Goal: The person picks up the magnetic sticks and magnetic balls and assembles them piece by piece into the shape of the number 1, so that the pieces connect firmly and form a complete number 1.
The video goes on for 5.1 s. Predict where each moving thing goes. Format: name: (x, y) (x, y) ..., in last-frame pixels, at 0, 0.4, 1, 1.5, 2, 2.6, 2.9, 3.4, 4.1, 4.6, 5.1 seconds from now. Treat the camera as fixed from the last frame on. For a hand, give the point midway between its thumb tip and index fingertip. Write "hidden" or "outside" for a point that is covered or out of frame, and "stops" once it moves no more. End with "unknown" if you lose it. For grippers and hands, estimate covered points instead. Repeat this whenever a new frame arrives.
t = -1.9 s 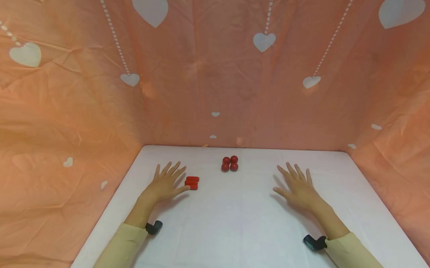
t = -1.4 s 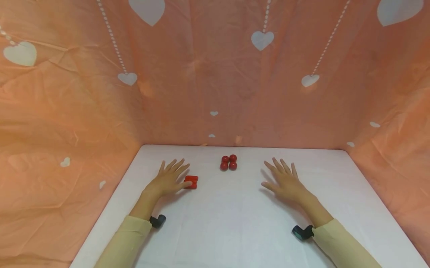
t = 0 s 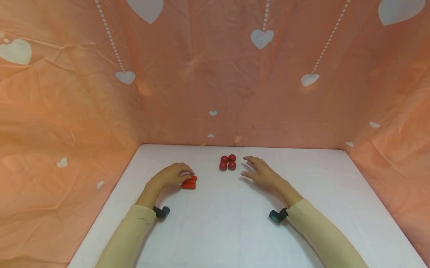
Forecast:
red magnetic stick: (192, 178) (192, 178) (192, 177) (197, 175) (205, 173) (212, 172) (214, 173) (220, 174) (225, 178) (228, 182) (229, 184)
left hand: (189, 177) (188, 178) (189, 177) (194, 175) (203, 174) (209, 174) (211, 174) (217, 175) (223, 181) (226, 184) (228, 186)
right hand: (240, 166) (236, 165) (232, 166) (229, 166) (229, 167) (231, 165) (233, 165) (235, 166) (235, 168) (234, 171) (232, 173)

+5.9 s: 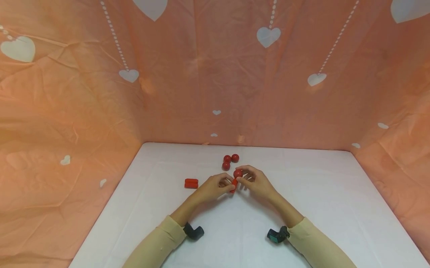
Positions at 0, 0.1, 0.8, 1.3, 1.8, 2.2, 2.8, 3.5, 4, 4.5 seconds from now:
red magnetic ball: (226, 166) (226, 166) (226, 166) (226, 166) (226, 166) (226, 165) (226, 167) (228, 175) (229, 179) (232, 186)
left hand: (232, 187) (233, 187) (225, 178) (222, 168) (223, 166) (225, 166) (224, 167) (226, 176) (227, 181) (229, 188)

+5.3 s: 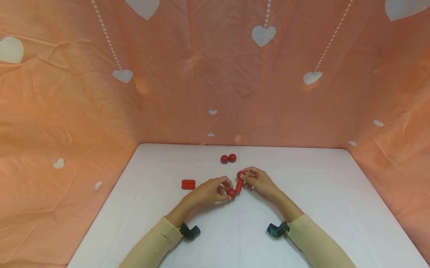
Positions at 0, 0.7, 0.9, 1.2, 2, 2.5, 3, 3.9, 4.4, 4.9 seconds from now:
left hand: (229, 195) (232, 197) (232, 197) (232, 196) (231, 194) (230, 191) (230, 188) (228, 187) stops
right hand: (238, 175) (238, 175) (239, 175) (239, 175) (241, 173) (241, 173) (241, 172) (235, 180) (232, 183) (231, 184)

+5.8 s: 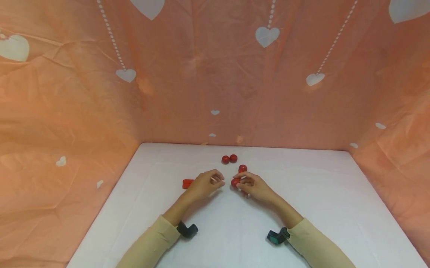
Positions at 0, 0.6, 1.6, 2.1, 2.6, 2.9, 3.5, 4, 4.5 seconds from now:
red magnetic stick: (189, 182) (189, 182) (189, 182) (191, 182) (191, 179) (193, 176) (202, 176) (209, 178) (215, 183)
left hand: (221, 183) (201, 174) (189, 181) (187, 182) (188, 180) (190, 178) (199, 178) (206, 180) (212, 186)

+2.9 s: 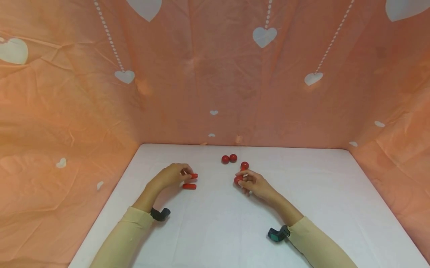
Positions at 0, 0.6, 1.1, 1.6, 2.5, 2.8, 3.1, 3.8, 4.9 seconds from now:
red magnetic stick: (193, 176) (202, 176) (209, 178) (214, 183) (226, 189) (230, 191) (233, 192) stops
left hand: (189, 178) (198, 178) (206, 180) (212, 186) (225, 190) (228, 192) (231, 193) (233, 192) (233, 190)

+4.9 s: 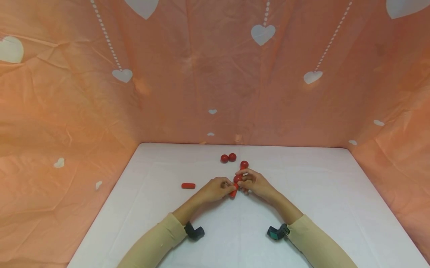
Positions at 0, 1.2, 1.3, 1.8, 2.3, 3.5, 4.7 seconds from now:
red magnetic ball: (224, 159) (224, 159) (224, 159) (224, 158) (224, 158) (221, 159) (222, 171)
left hand: (232, 189) (220, 164) (220, 162) (222, 159) (222, 159) (219, 160) (220, 172)

